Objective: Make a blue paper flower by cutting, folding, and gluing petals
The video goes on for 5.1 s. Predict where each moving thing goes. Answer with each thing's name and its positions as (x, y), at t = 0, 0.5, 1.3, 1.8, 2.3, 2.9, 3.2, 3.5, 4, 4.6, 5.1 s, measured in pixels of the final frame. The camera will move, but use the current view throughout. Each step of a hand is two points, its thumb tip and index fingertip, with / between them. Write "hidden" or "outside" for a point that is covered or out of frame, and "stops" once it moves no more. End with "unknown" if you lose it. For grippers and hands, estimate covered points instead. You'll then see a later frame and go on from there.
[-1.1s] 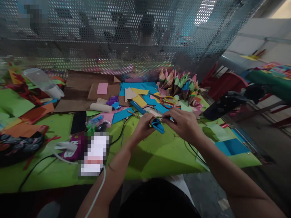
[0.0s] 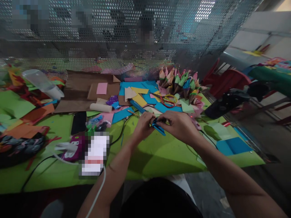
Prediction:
right hand: (158, 122)/(158, 123) (158, 121)/(157, 125) (162, 118)/(162, 120) (161, 121)/(163, 122) (161, 121)/(162, 123) (160, 119)/(161, 123) (160, 119)/(160, 122) (161, 118)/(160, 122) (158, 121)/(158, 123) (160, 119)/(159, 122) (159, 119)/(159, 122)

